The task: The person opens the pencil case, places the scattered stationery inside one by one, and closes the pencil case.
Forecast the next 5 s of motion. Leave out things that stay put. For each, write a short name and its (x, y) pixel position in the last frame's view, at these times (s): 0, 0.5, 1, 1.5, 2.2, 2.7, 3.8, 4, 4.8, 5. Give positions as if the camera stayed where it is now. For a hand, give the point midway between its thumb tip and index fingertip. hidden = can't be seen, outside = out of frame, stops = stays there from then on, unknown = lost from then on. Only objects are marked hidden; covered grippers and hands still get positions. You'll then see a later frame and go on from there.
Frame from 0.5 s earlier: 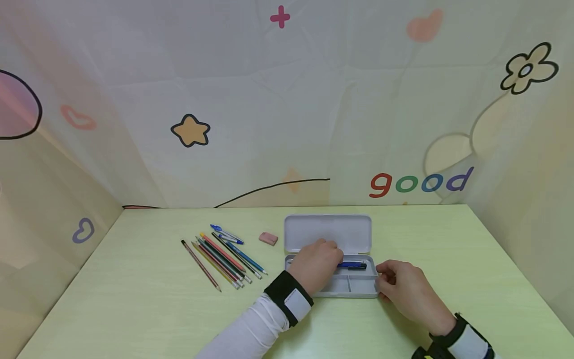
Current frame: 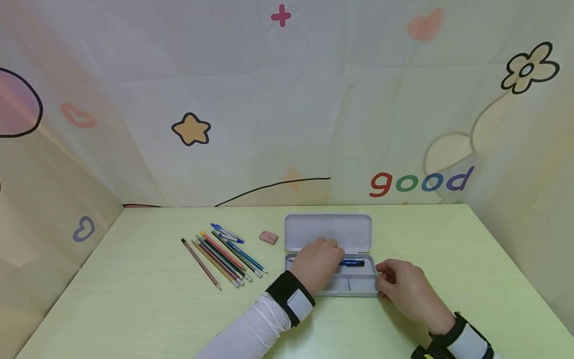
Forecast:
left hand: (336, 255) (336, 254) (333, 254) (329, 254) (295, 252) (266, 253) (214, 260) (215, 261) (214, 266) (214, 266)

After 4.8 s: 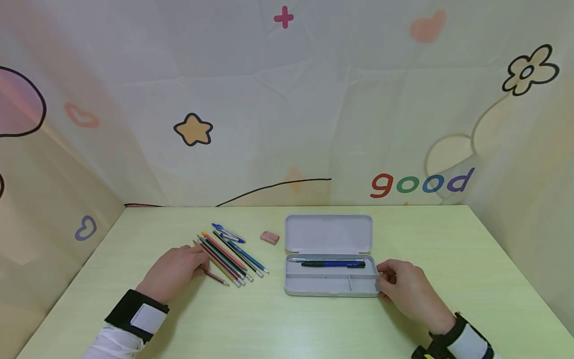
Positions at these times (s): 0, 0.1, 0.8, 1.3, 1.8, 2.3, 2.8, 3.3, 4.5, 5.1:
red and black striped pencil: (205, 272) (205, 272) (211, 269) (220, 268) (231, 266) (246, 263) (261, 258) (279, 257) (325, 259) (338, 263)
left hand: (215, 266) (215, 266) (222, 264) (229, 264) (238, 261) (250, 258) (262, 256) (282, 254) (323, 253) (334, 255)

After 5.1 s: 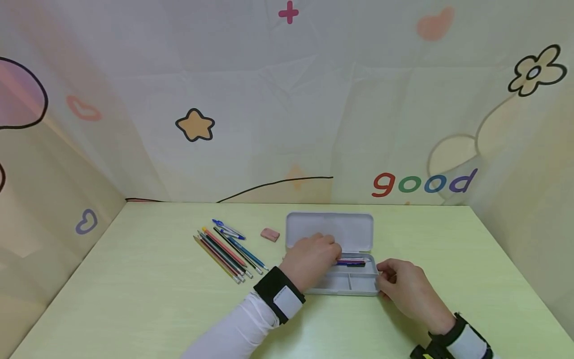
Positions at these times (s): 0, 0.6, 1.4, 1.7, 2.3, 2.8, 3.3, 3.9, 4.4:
left hand: (334, 254) (335, 257) (337, 258) (336, 257) (335, 256) (327, 254) (306, 250) (276, 252) (240, 248)

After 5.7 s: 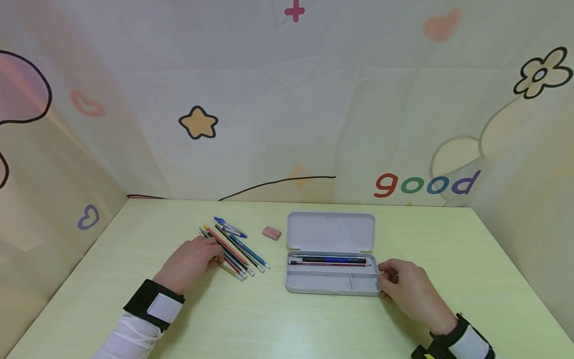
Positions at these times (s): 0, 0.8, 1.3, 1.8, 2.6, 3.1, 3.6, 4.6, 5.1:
yellow pencil: (222, 263) (223, 264) (229, 263) (237, 260) (254, 257) (272, 253) (291, 249) (326, 254) (335, 258)
left hand: (228, 258) (228, 258) (236, 257) (243, 254) (254, 251) (272, 249) (289, 246) (317, 247) (331, 251)

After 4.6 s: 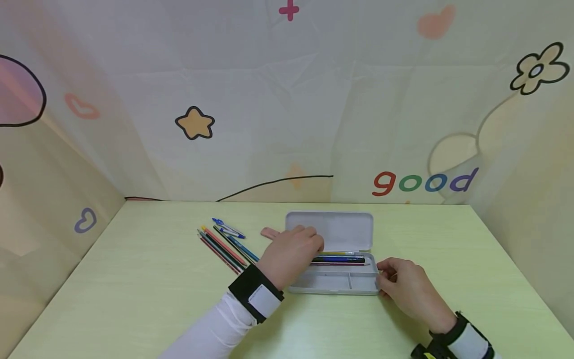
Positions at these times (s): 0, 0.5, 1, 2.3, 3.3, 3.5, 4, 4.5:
yellow pencil: (324, 253) (333, 257) (340, 261) (338, 267) (331, 267) stops
left hand: (315, 247) (329, 251) (335, 255) (337, 258) (329, 250) (323, 247) (303, 245) (276, 243)

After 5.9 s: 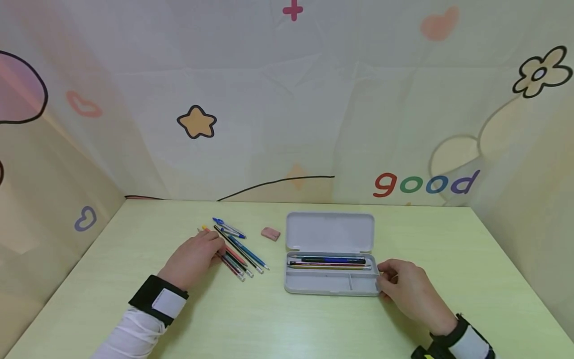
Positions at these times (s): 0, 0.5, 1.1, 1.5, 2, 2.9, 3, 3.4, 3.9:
red pencil with white eraser: (223, 259) (223, 263) (220, 270) (221, 272) (222, 270) (248, 263) (251, 263) (264, 262) (281, 257)
left hand: (230, 252) (229, 256) (227, 261) (226, 262) (226, 261) (246, 253) (249, 253) (261, 252) (278, 247)

